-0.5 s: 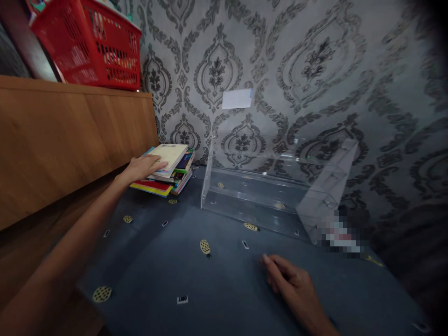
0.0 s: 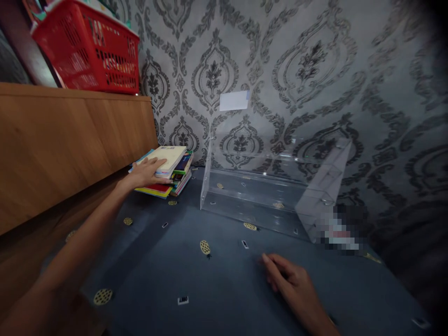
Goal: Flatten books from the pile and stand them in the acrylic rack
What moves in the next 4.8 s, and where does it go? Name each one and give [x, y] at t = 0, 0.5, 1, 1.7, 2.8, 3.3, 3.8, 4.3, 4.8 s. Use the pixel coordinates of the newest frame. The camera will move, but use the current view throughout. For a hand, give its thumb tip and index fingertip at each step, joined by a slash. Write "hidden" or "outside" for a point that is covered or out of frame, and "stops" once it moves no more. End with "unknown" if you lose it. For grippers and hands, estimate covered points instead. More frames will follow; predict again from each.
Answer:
cream and green paperback book: [163, 160] [164, 159] [167, 157] [168, 165] [228, 249] [274, 287] [317, 310] [314, 311] [292, 303]
left hand: [171, 179]/[166, 160] [160, 168]/[162, 163] [153, 170]/[165, 164] [158, 180]/[170, 169] [197, 225]/[198, 214] [229, 252]/[228, 251] [257, 263]/[260, 253] [251, 260]/[255, 251] [244, 257]/[247, 253]
right hand: [261, 254]/[270, 280] [259, 254]/[270, 280] [259, 254]/[269, 280] [256, 253]/[266, 279] [249, 252]/[243, 250] [308, 292]/[292, 277] [351, 293]/[349, 295] [313, 280]/[298, 264] unknown

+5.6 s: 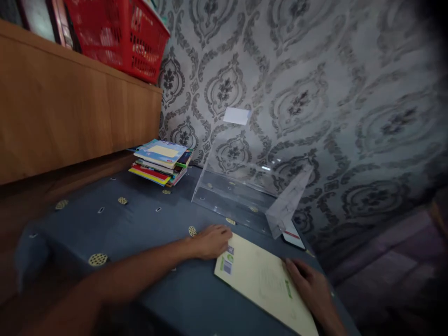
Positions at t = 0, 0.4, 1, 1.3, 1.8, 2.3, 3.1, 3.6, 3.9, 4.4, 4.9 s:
cream and green paperback book: [262, 278] [258, 271] [257, 278] [255, 278] [254, 277] [253, 276] [256, 276] [256, 276] [256, 289] [257, 305] [251, 307]
left hand: [226, 245]/[230, 243] [227, 242]/[232, 244] [233, 245]/[234, 240] [228, 246]/[232, 239] [230, 246]/[231, 238] [231, 246]/[231, 239] [230, 246]/[232, 239] [231, 245]/[232, 239] [233, 242]/[234, 240] [246, 247]/[256, 250] [240, 237]/[248, 238]
right hand: [284, 260]/[280, 263] [260, 263]/[250, 250] [275, 268]/[273, 255] [279, 266]/[274, 257] [277, 264]/[274, 261] [278, 264]/[273, 258] [281, 266]/[274, 256] [283, 270]/[275, 263] [287, 288]/[283, 290] [273, 299]/[262, 291] [250, 263]/[244, 244]

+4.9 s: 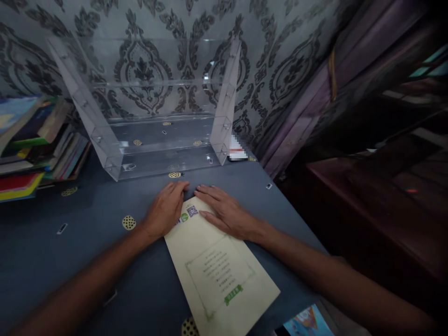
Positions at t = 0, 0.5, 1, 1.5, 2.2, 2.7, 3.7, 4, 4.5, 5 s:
cream and green paperback book: [210, 258] [212, 253] [212, 248] [208, 246] [205, 249] [179, 236] [175, 236] stops
left hand: [182, 193]/[191, 187] [185, 187]/[193, 178] [196, 178]/[202, 169] [193, 182]/[198, 173] [191, 183]/[196, 177] [190, 184]/[191, 184] [218, 220]/[209, 208] [218, 219]/[211, 208] [213, 218]/[207, 205] [211, 218]/[207, 206]
right hand: [200, 213]/[191, 195] [207, 203]/[198, 194] [205, 218]/[191, 206] [211, 227]/[197, 203] outside/[195, 276] [193, 243]/[182, 223] [229, 182]/[220, 188] [231, 183]/[221, 187] [233, 185]/[222, 188] [239, 181]/[226, 186]

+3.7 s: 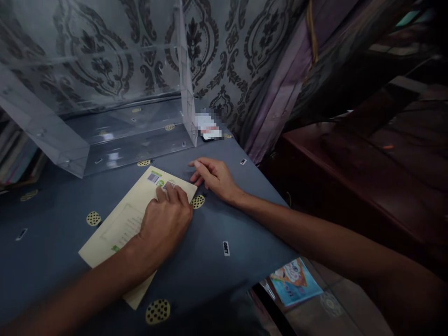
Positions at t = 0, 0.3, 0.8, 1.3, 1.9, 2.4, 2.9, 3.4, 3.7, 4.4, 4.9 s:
left hand: [187, 202]/[180, 192] [187, 202]/[182, 192] [181, 201]/[177, 190] [179, 202]/[178, 190] [181, 201]/[178, 193] [179, 201]/[178, 193] [178, 201]/[178, 195] [180, 202]/[176, 199] [180, 202]/[176, 200] [184, 208]/[176, 199] [146, 219]/[144, 194]
right hand: [192, 162]/[188, 170] [194, 163]/[189, 169] [197, 164]/[189, 170] [200, 159]/[192, 166] [200, 160]/[191, 167] [196, 166]/[187, 172] [196, 166]/[187, 172] [196, 165]/[188, 169] [198, 164]/[188, 167] [192, 191]/[192, 194] [168, 188]/[161, 179]

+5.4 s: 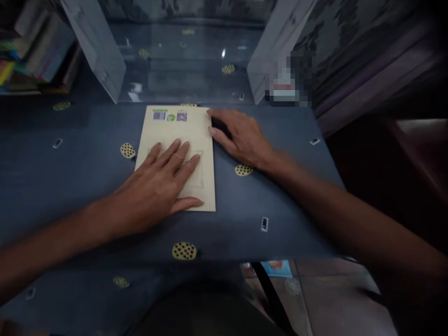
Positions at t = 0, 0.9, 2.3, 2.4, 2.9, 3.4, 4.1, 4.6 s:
cream and green paperback book: [176, 155] [182, 164] [176, 166] [177, 165] [181, 156] [183, 157] [177, 165] [177, 162]
left hand: [199, 200]/[200, 159] [200, 213]/[206, 202] [162, 122]/[160, 118] [162, 122]/[159, 118] [224, 211]/[221, 175] [223, 201]/[223, 181] [198, 170]/[200, 159] [149, 129]/[160, 119]
right hand: [208, 130]/[204, 117] [232, 191]/[209, 185] [229, 205]/[222, 207] [230, 205]/[223, 206] [243, 184]/[225, 181] [246, 180]/[226, 171] [227, 205]/[214, 200] [179, 132]/[173, 116]

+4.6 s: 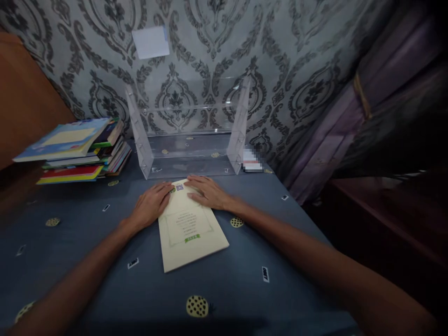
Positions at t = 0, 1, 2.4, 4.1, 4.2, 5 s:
cream and green paperback book: [186, 218] [185, 221] [183, 184] [181, 189] [182, 188] [197, 158]
left hand: [169, 195]/[175, 188] [157, 215]/[182, 210] [178, 193]/[177, 186] [177, 187]/[172, 186] [177, 186]/[173, 185] [179, 127]/[175, 135]
right hand: [188, 196]/[183, 186] [189, 197]/[184, 186] [201, 193]/[199, 193] [212, 184]/[209, 196] [211, 182]/[209, 196] [216, 141]/[213, 148]

